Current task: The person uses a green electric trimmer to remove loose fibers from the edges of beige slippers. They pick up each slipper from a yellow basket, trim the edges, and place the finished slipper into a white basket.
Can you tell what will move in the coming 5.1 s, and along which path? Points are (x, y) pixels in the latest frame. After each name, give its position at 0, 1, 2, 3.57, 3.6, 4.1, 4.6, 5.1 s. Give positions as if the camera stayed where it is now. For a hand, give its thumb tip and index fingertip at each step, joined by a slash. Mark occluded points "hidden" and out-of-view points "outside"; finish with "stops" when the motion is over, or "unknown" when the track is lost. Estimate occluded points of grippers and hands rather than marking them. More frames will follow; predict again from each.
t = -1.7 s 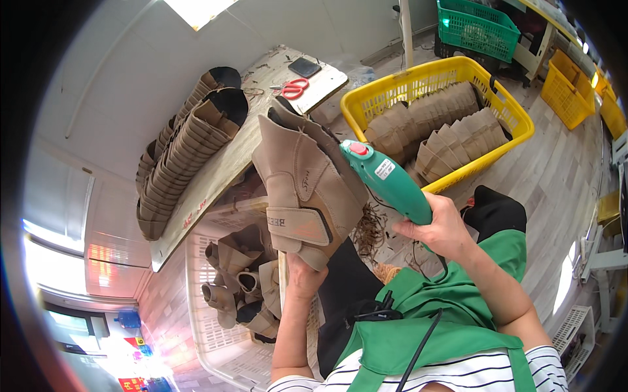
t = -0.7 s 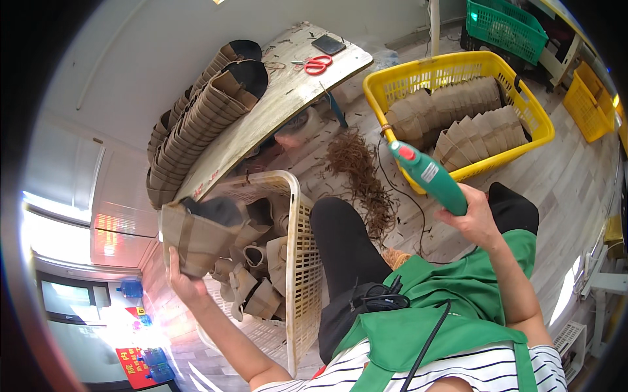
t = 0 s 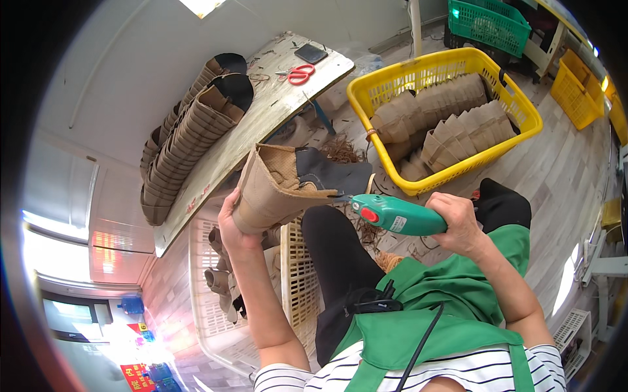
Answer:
green electric trimmer: (400, 217) (388, 207) (383, 174) (504, 134) (502, 134) (491, 134) (435, 186) (414, 198)
nested beige slipper uppers: (280, 189) (298, 178) (302, 177) hidden hidden hidden hidden hidden
nested beige slipper uppers: (437, 151) (437, 151) (437, 151) (461, 126) (461, 125) (445, 105) (339, 142) (309, 170)
left hand: (234, 191)/(244, 180) (296, 219)/(276, 184) (324, 240)/(332, 222) (452, 138)/(445, 139) (453, 136)/(445, 136) (368, 122)/(372, 118) (254, 176)/(264, 163) (242, 198)/(251, 185)
right hand: (430, 227)/(433, 214) (400, 242)/(414, 222) (388, 219)/(400, 203) (494, 151)/(495, 156) (493, 151)/(494, 156) (483, 157)/(486, 158) (453, 198)/(458, 188) (438, 205)/(442, 197)

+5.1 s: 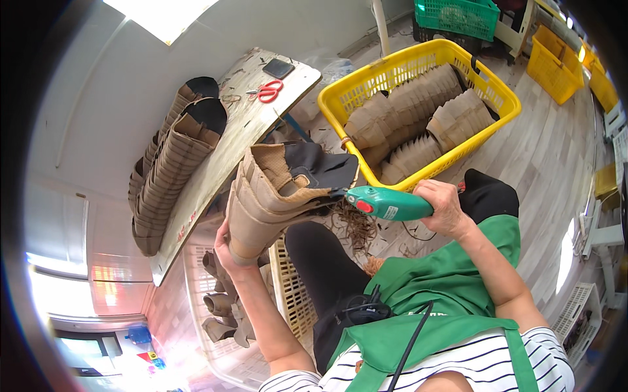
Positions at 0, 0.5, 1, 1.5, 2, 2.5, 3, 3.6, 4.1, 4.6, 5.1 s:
green electric trimmer: (391, 205) (372, 217) (360, 215) (367, 206) (372, 181) (371, 146) (400, 163) (383, 219) (375, 227) (366, 218) (363, 214)
nested beige slipper uppers: (275, 198) (270, 202) (275, 204) (269, 202) (281, 196) (265, 222) (189, 295) (239, 226) (258, 219) (265, 207) (278, 205)
left hand: (224, 224)/(231, 210) (242, 238)/(243, 222) (274, 256)/(258, 221) (290, 256)/(269, 233) (302, 269)/(306, 255) (284, 263)/(262, 249) (196, 302)/(190, 301) (199, 237)/(206, 225) (223, 226)/(231, 212) (245, 242)/(241, 219) (274, 242)/(259, 215)
right hand: (417, 208)/(419, 200) (399, 235)/(402, 221) (376, 247)/(385, 226) (380, 245)/(387, 223) (379, 229)/(388, 210) (373, 192)/(382, 183) (405, 204)/(411, 193) (415, 224)/(415, 213) (408, 231)/(409, 219) (382, 254)/(396, 234) (381, 253)/(390, 231)

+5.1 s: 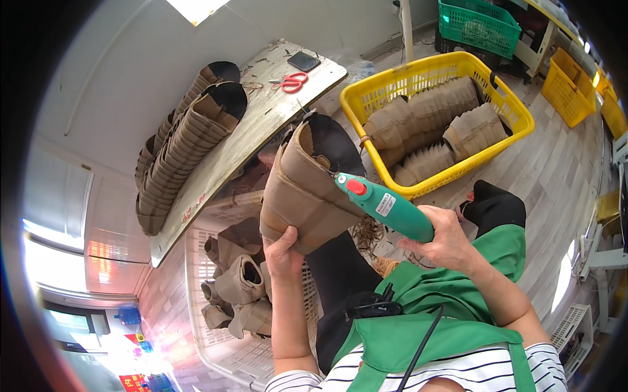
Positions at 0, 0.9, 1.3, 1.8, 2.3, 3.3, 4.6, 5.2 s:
green electric trimmer: (386, 207) (388, 171) (416, 148) (407, 197) (396, 214) (383, 216) (417, 150) (488, 134)
nested beige slipper uppers: (306, 186) (305, 180) (242, 210) (226, 224) (270, 198) (292, 185) (241, 209) hidden
left hand: (291, 227)/(277, 199) (314, 251)/(326, 235) (254, 246)/(242, 238) (185, 236)/(191, 223) (226, 204)/(234, 187) (293, 226)/(271, 188) (265, 252)/(261, 244) (424, 157)/(418, 159)
right hand: (400, 246)/(410, 226) (392, 215)/(400, 199) (415, 189)/(422, 183) (424, 222)/(433, 206) (425, 226)/(428, 212) (398, 249)/(411, 230) (410, 194)/(417, 187) (478, 154)/(480, 157)

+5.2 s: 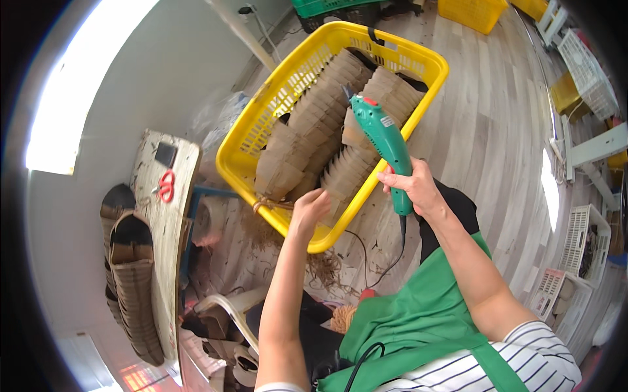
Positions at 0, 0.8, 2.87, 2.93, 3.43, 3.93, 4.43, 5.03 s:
green electric trimmer: (384, 137) (408, 120) (307, 323) (303, 320) (290, 325) (285, 327) (259, 308) (267, 307)
nested beige slipper uppers: (358, 130) (358, 114) (203, 331) (202, 330) (213, 328) (202, 329) (215, 322) (213, 329)
left hand: (326, 192)/(324, 191) (362, 122)/(356, 121) (223, 368)/(197, 340) (225, 367)/(199, 338) (252, 359)/(222, 338) (253, 351)/(230, 345) (266, 352)/(255, 342) (263, 350)/(248, 346)
right hand: (380, 175)/(386, 174) (401, 156)/(407, 159) (333, 341)/(336, 323) (333, 341)/(334, 326) (321, 350)/(322, 333) (316, 358)/(312, 335) (288, 346)/(291, 321) (297, 342)/(296, 317)

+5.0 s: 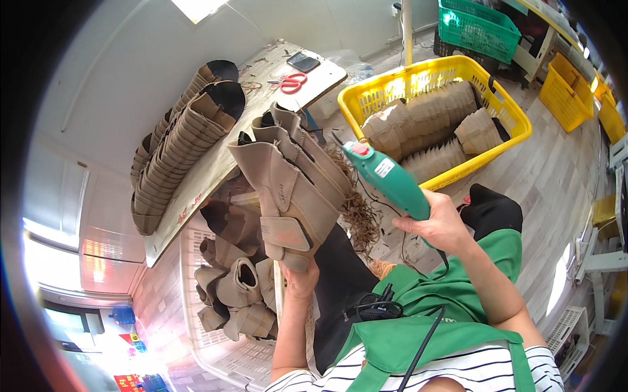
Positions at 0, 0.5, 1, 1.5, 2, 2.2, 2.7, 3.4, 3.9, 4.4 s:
green electric trimmer: (389, 180) (396, 159) (432, 166) (400, 212) (398, 215) (391, 218) (394, 210) (392, 188) (405, 148) (419, 168)
nested beige slipper uppers: (292, 191) (309, 190) (189, 259) (263, 213) (287, 199) (291, 195) (298, 181) (299, 170) (312, 175) (178, 255)
left hand: (309, 249)/(303, 234) (321, 253)/(314, 238) (202, 266)/(194, 265) (213, 225)/(221, 212) (238, 207)/(248, 195) (247, 204)/(256, 190) (288, 227)/(271, 192) (315, 234)/(314, 219) (315, 235)/(313, 217) (185, 258)/(189, 262)
right hand: (396, 222)/(401, 205) (392, 201)/(401, 190) (429, 204)/(437, 199) (428, 223)/(431, 211) (427, 225)/(429, 212) (418, 235)/(425, 221) (408, 244)/(417, 225) (396, 232)/(404, 209) (399, 193)/(408, 187) (422, 208)/(428, 196)

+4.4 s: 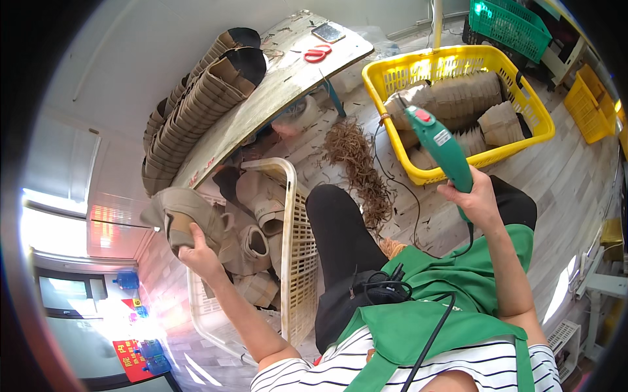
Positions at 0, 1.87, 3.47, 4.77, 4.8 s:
green electric trimmer: (442, 148) (406, 194) (454, 149) (498, 148) (506, 148)
nested beige slipper uppers: (185, 218) (309, 155) hidden hidden hidden
left hand: (191, 221)/(195, 226) (312, 197)/(291, 159) (280, 225)/(263, 211) (416, 256)/(411, 245) (415, 252)/(411, 243)
right hand: (441, 190)/(448, 178) (416, 233)/(426, 213) (453, 194)/(460, 187) (491, 198)/(497, 191) (497, 197)/(503, 191)

